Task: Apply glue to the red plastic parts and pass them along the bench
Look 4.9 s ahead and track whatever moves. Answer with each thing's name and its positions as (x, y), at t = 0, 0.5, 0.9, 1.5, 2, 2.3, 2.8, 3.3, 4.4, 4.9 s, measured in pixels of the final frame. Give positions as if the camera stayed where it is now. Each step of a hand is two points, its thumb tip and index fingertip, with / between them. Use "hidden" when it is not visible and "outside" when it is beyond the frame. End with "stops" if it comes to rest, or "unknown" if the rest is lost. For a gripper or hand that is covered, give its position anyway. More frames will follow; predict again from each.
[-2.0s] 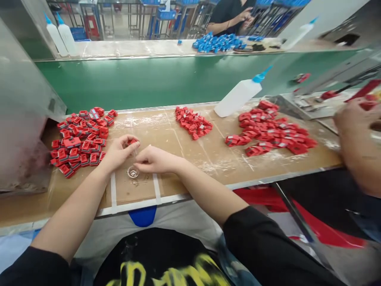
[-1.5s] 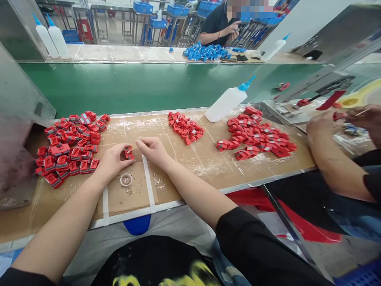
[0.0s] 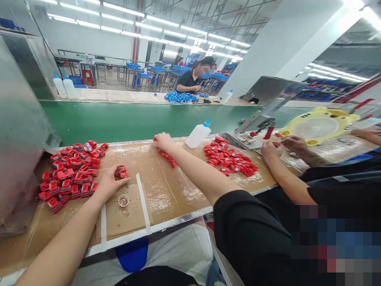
thin wooden glue stick: hidden hidden hidden hidden hidden hidden hidden hidden (131, 171) (124, 186)
red and grey plastic base: (121, 173) (120, 174) (122, 171) (121, 175) (121, 171) (125, 170) (145, 181) hidden hidden hidden
small red plastic cover: (156, 140) (125, 170) (125, 169) (124, 172) (125, 169) (125, 167) (143, 178) hidden hidden hidden
red and grey plastic base: hidden hidden hidden hidden hidden hidden hidden (106, 163) (126, 174) (120, 171)
left hand: (130, 179)/(126, 168) (132, 178)/(129, 168) (130, 176)/(126, 162) (130, 179)/(126, 166) (127, 172)/(125, 165) (131, 172)/(129, 164) (122, 180)/(121, 168) (111, 171)/(111, 153) (131, 180)/(127, 165) (129, 175)/(124, 164)
right hand: (154, 141)/(154, 141) (125, 171)/(124, 169) (128, 174)/(123, 168) (129, 176)/(123, 169) (128, 175)/(120, 169) (125, 173)/(119, 159) (146, 187)/(143, 175) (126, 195)/(135, 195) (134, 167)/(143, 172) (129, 176)/(138, 181)

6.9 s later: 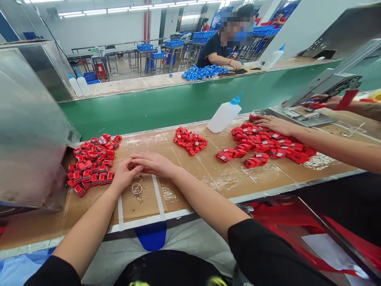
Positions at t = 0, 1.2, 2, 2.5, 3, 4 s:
thin wooden glue stick: hidden (139, 180) (145, 161) (141, 179) hidden hidden
small red plastic cover: hidden hidden hidden hidden (178, 133) (134, 161)
left hand: (143, 168)/(143, 165) (141, 167)/(136, 155) (141, 172)/(142, 161) (138, 171)/(139, 158) (141, 166)/(136, 156) (135, 164)/(134, 162)
right hand: (140, 172)/(131, 164) (141, 176)/(152, 177) (148, 155)/(156, 160) (141, 172)/(152, 175) (172, 141)/(173, 139) (135, 162)/(143, 170)

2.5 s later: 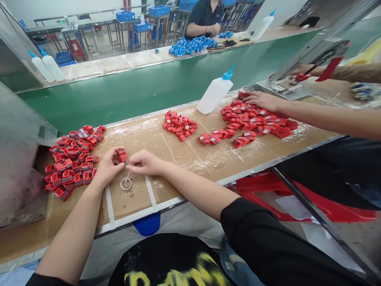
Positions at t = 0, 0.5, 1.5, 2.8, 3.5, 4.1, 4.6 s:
small red plastic cover: hidden (164, 117) (118, 155) (121, 146) (122, 150) (124, 151) (127, 152)
left hand: (125, 164)/(124, 150) (127, 160)/(122, 149) (120, 158)/(120, 155) (120, 147)/(123, 141) (127, 154)/(124, 145) (131, 158)/(127, 145) (128, 155)/(128, 144)
right hand: (126, 167)/(140, 168) (159, 127)/(160, 124) (119, 157)/(129, 164) (125, 156)/(124, 149) (127, 156)/(123, 152) (125, 166)/(117, 143) (125, 165)/(117, 148)

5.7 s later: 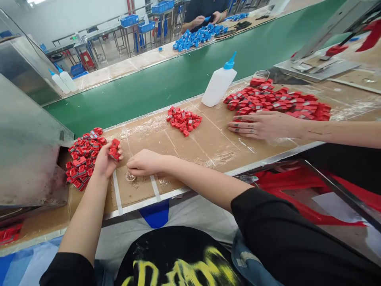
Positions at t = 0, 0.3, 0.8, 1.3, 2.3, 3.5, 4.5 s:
thin wooden glue stick: (130, 171) (131, 172) (132, 148) (130, 149) hidden hidden hidden
red and grey plastic base: (114, 149) (124, 152) (128, 153) (127, 152) (120, 149) (126, 153) (128, 157)
small red plastic cover: hidden hidden hidden hidden hidden (141, 148) (128, 153)
left hand: (114, 142)/(117, 143) (130, 153)/(127, 147) (133, 154)/(130, 150) (133, 153)/(129, 150) (126, 150)/(122, 142) (133, 156)/(127, 146) (134, 158)/(132, 152)
right hand: (132, 171)/(139, 172) (134, 167)/(143, 166) (133, 144)/(143, 148) (133, 147)/(143, 150) (167, 118)/(167, 117) (140, 151)/(141, 149) (132, 157)/(127, 153)

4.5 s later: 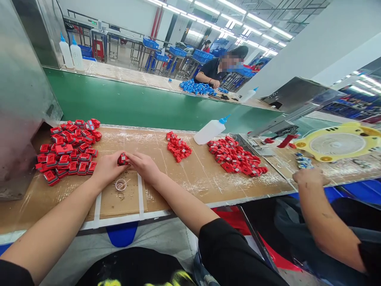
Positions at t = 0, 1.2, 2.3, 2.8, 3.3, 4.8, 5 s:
thin wooden glue stick: hidden hidden (123, 180) (134, 156) (133, 156) hidden hidden
red and grey plastic base: (123, 160) (129, 155) hidden hidden hidden hidden hidden
small red plastic cover: (124, 156) (131, 154) hidden hidden hidden hidden hidden
small red plastic cover: hidden hidden hidden hidden hidden (170, 134) (160, 133)
left hand: (129, 164)/(128, 156) (138, 159)/(134, 153) (128, 157)/(126, 144) (130, 165)/(132, 150) (129, 165)/(132, 150) (132, 162)/(128, 151) (133, 160)/(131, 151)
right hand: (128, 161)/(123, 155) (129, 165)/(124, 148) (124, 182)/(134, 183) (138, 153)/(144, 162) (136, 153)/(143, 161) (167, 135)/(170, 136) (156, 137)/(157, 137)

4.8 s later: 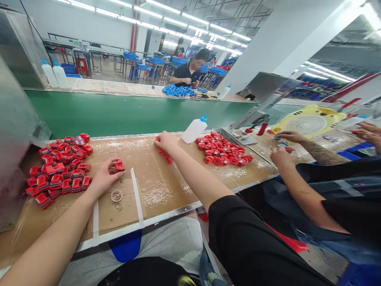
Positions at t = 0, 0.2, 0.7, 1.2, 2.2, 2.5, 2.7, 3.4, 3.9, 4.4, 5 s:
red and grey plastic base: (118, 166) (118, 165) (118, 174) (122, 166) (127, 164) (126, 164) (126, 163) (176, 171) (216, 167) stops
small red plastic cover: (158, 139) (148, 140) (120, 170) (123, 163) (127, 161) (126, 161) (125, 160) (176, 168) (216, 166) stops
red and grey plastic base: hidden hidden hidden hidden hidden hidden hidden (89, 135) (92, 126) (104, 156) (115, 163)
left hand: (125, 172)/(120, 161) (125, 170)/(123, 161) (119, 163)/(125, 169) (121, 163)/(126, 166) (129, 173)/(128, 154) (131, 172)/(127, 153) (129, 171)/(126, 152) (98, 136)/(89, 134) (96, 116)/(95, 121) (105, 150)/(109, 151) (120, 166)/(119, 160)
right hand: (156, 141)/(160, 141) (146, 144)/(147, 144) (133, 169)/(121, 169) (126, 167)/(121, 160) (130, 165)/(122, 164) (125, 170)/(125, 165) (123, 170)/(124, 165) (175, 173)/(178, 168) (164, 146)/(162, 142) (124, 192)/(134, 189) (119, 190)/(125, 190)

